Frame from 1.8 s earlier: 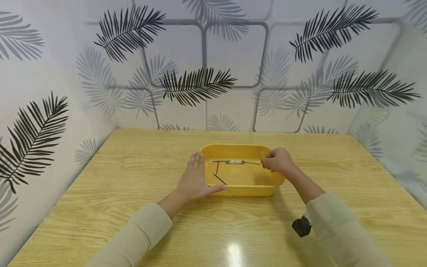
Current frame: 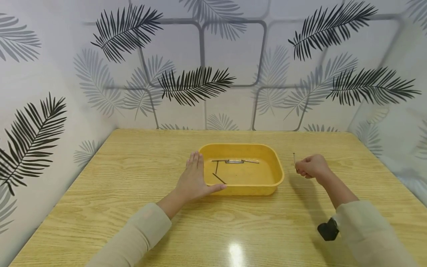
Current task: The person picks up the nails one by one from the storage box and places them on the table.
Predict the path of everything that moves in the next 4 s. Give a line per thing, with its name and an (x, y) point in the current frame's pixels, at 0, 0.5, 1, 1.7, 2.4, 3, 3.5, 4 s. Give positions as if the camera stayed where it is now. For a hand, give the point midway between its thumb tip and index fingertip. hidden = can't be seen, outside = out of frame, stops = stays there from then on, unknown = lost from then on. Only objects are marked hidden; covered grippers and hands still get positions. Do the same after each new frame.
dark metal nail: (295, 160) (293, 168) (291, 173) (290, 172) (292, 168) stops
right hand: (290, 166) (292, 174) (289, 177) (288, 177) (291, 171) (283, 153) (264, 148) (251, 154)

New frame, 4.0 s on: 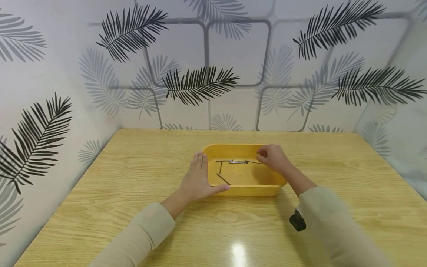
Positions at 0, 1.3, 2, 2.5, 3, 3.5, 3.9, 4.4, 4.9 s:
dark metal nail: (255, 162) (255, 162) (253, 158) (254, 157) (253, 152) (256, 150) (258, 148) (260, 146) (270, 141)
right hand: (255, 154) (256, 155) (255, 156) (260, 158) (258, 156) (259, 154) (259, 153) (261, 150) (268, 146)

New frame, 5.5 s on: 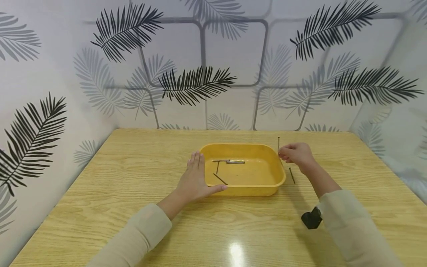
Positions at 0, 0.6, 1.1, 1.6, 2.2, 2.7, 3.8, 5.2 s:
dark metal nail: (279, 145) (292, 154) (298, 160) (303, 165) (304, 170) (304, 173) (302, 175) (302, 176)
right hand: (275, 150) (287, 157) (293, 163) (297, 168) (298, 175) (300, 178) (300, 178) (297, 169)

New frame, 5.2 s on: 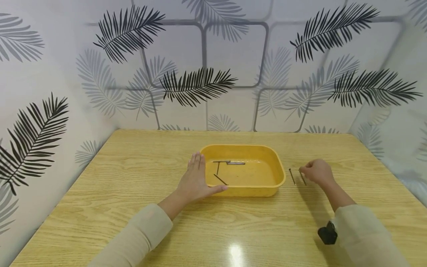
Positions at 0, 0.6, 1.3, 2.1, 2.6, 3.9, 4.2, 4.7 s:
right hand: (297, 170) (292, 164) (284, 152) (265, 154) (252, 159) (229, 174) (225, 175) (223, 177)

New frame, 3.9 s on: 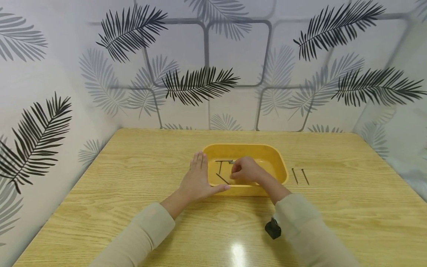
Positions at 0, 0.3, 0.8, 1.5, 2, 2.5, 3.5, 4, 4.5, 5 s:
dark metal nail: (223, 179) (223, 179) (221, 177) (220, 179) (228, 182) (226, 183) (232, 176) (233, 171) (237, 165) (241, 161)
right hand: (232, 173) (227, 175) (225, 177) (228, 177) (233, 173) (231, 177) (237, 175) (238, 171) (242, 170) (245, 168)

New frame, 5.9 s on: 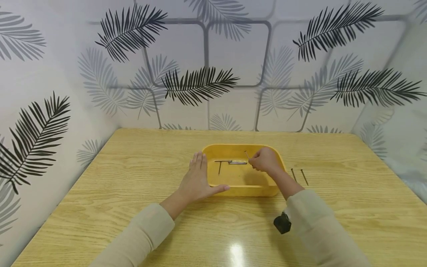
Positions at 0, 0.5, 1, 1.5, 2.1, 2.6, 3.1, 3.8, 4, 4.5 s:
dark metal nail: (247, 156) (253, 154) (259, 152) (265, 150) (274, 149) (279, 150) (286, 151) (298, 157) (301, 160) (307, 165)
right hand: (250, 161) (254, 159) (259, 156) (264, 156) (272, 154) (277, 154) (284, 157) (293, 162) (295, 165) (301, 170)

